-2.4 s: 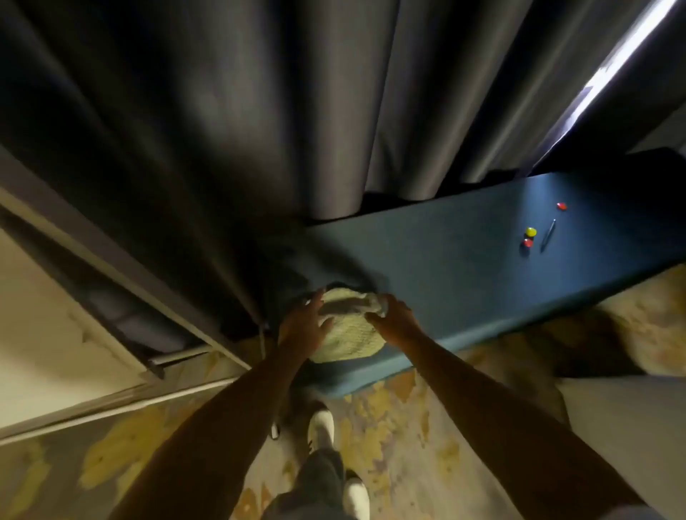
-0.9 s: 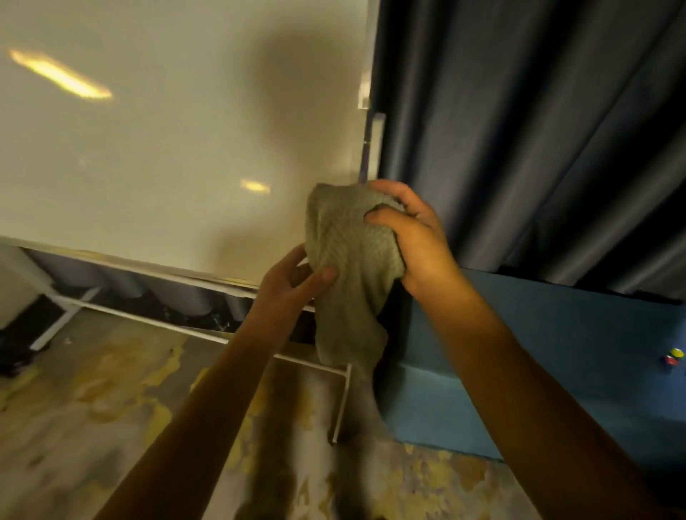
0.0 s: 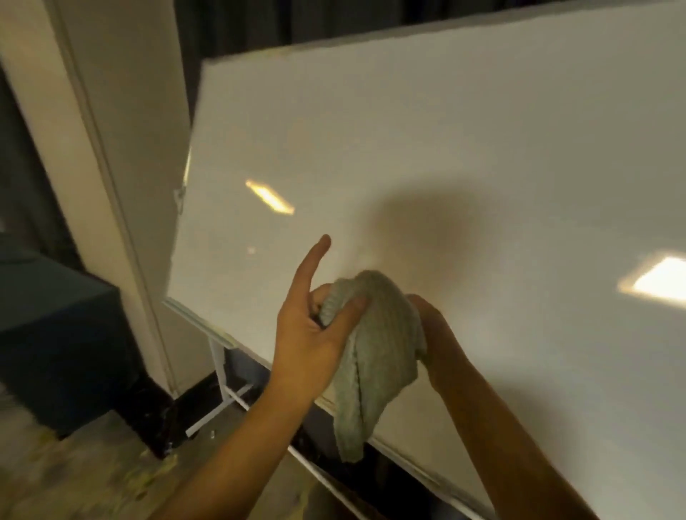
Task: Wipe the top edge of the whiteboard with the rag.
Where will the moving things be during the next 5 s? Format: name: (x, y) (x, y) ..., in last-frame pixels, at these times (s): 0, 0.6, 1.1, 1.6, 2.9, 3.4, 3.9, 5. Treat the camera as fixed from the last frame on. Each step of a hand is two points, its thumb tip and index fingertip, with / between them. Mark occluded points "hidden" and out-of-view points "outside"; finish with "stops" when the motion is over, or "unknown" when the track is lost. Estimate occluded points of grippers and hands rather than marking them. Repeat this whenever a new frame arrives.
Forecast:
green rag: (372, 348) (233, 217) (178, 165) (189, 140) (202, 36) (203, 42) (205, 56) (215, 61)
left hand: (363, 297)/(328, 238) (224, 184)/(211, 170) (172, 157)/(172, 147) (183, 131)/(176, 116) (197, 116)/(203, 101) (207, 127)/(209, 110) (217, 127)/(219, 110) (233, 120)/(239, 99)
right hand: (391, 312)/(383, 314) (229, 193)/(236, 185) (174, 143)/(182, 145) (184, 122)/(193, 121) (206, 38)/(201, 31) (201, 42)/(200, 35) (193, 47)/(203, 49) (207, 59)/(209, 54)

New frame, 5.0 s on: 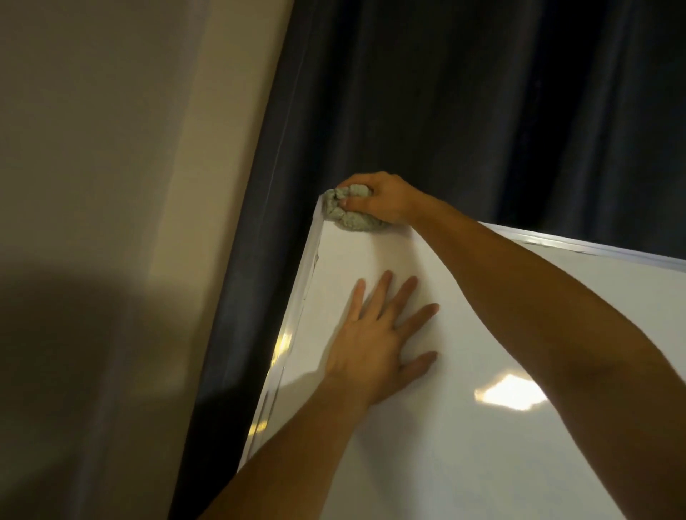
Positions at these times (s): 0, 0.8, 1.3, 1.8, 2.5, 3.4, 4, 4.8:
green rag: (353, 208) (494, 216) (609, 196) (604, 176) outside outside outside outside
left hand: (435, 351)/(431, 300) (433, 351)/(435, 295) (418, 355)/(419, 287) outside outside outside outside outside
right hand: (341, 201)/(336, 192) (480, 210)/(474, 197) (584, 205)/(569, 173) (592, 172)/(568, 148) outside outside outside outside

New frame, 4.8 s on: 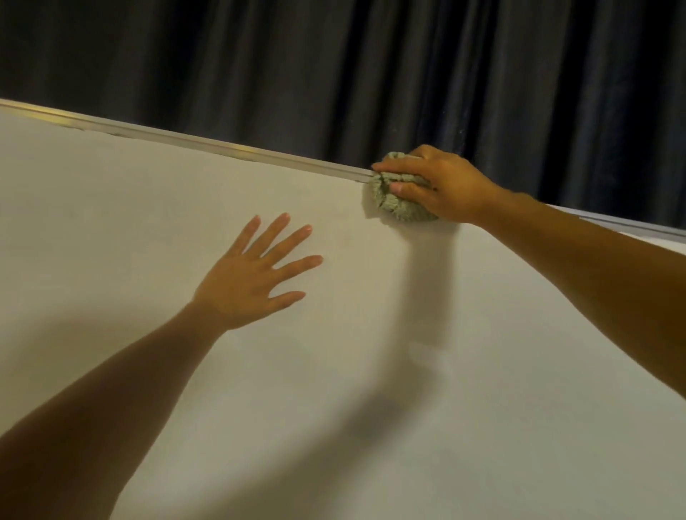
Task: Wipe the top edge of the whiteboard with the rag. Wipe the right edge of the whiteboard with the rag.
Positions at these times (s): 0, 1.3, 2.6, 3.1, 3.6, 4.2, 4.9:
green rag: (402, 189) (549, 224) (661, 247) outside outside outside outside
left hand: (301, 289)/(315, 245) (476, 333)/(490, 291) (583, 358)/(602, 322) (617, 353)/(621, 315) (662, 299)/(664, 263) outside/(680, 275) outside
right hand: (394, 187)/(378, 165) (543, 221)/(524, 196) (656, 249)/(635, 226) outside outside outside outside

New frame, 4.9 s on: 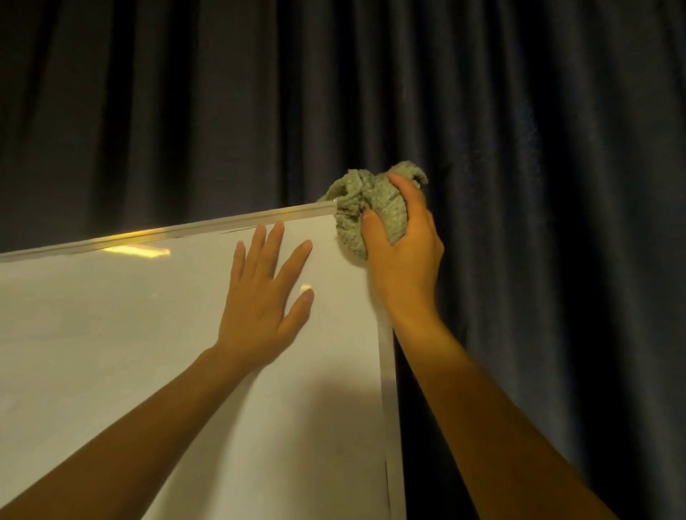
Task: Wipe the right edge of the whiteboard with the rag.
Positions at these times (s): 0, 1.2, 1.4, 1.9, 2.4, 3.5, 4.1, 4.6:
green rag: (372, 207) (396, 414) (399, 377) (380, 319) (389, 431) outside outside outside
left hand: (309, 285)/(306, 239) (330, 297)/(321, 257) (337, 297)/(324, 255) (332, 299)/(320, 256) (343, 309)/(330, 266) (403, 490)/(399, 427) (402, 476)/(393, 420) outside/(402, 468)
right hand: (374, 212)/(398, 178) (387, 432)/(404, 384) (398, 376)/(410, 342) (370, 314)/(388, 279) (377, 435)/(383, 385) outside outside outside

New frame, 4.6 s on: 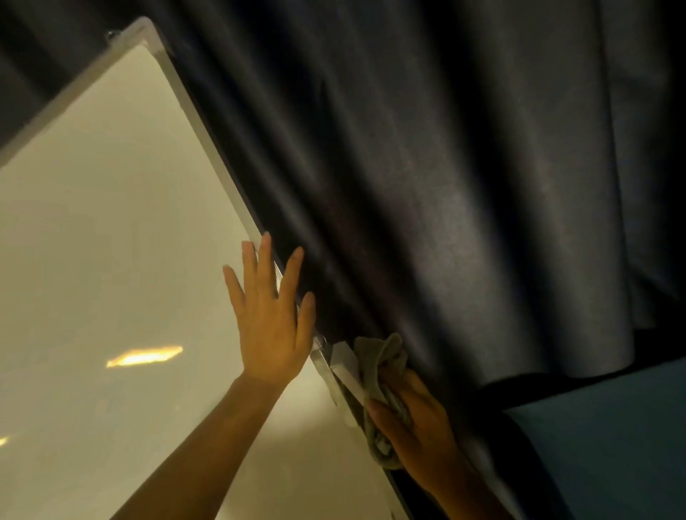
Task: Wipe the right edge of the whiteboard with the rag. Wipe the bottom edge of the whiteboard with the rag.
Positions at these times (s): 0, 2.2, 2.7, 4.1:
green rag: (384, 397) (449, 472) outside outside
left hand: (307, 282)/(294, 244) (314, 323)/(306, 274) (271, 377)/(272, 324) (324, 403)/(310, 336)
right hand: (371, 401)/(367, 371) (433, 471)/(443, 434) outside/(405, 484) outside

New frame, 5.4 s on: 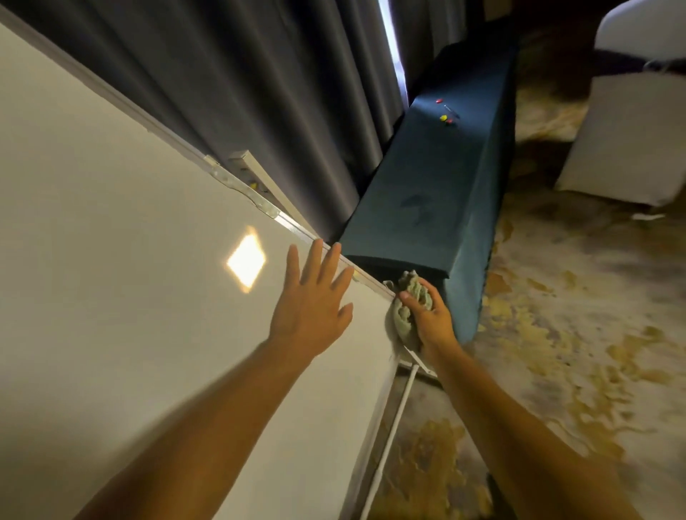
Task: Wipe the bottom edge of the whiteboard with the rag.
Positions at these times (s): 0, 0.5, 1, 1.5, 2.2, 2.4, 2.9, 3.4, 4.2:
green rag: (411, 308) (407, 323) (395, 365) (374, 431) (356, 518) outside outside outside outside
left hand: (357, 307)/(349, 257) (359, 311)/(351, 260) (360, 309)/(352, 259) (310, 429)/(307, 363) (298, 501)/(296, 423) (300, 504)/(298, 429) outside/(267, 507) outside outside
right hand: (401, 294)/(412, 281) (399, 307)/(411, 299) (387, 353)/(407, 337) (361, 420)/(381, 399) (351, 512)/(371, 477) outside/(365, 507) outside outside outside

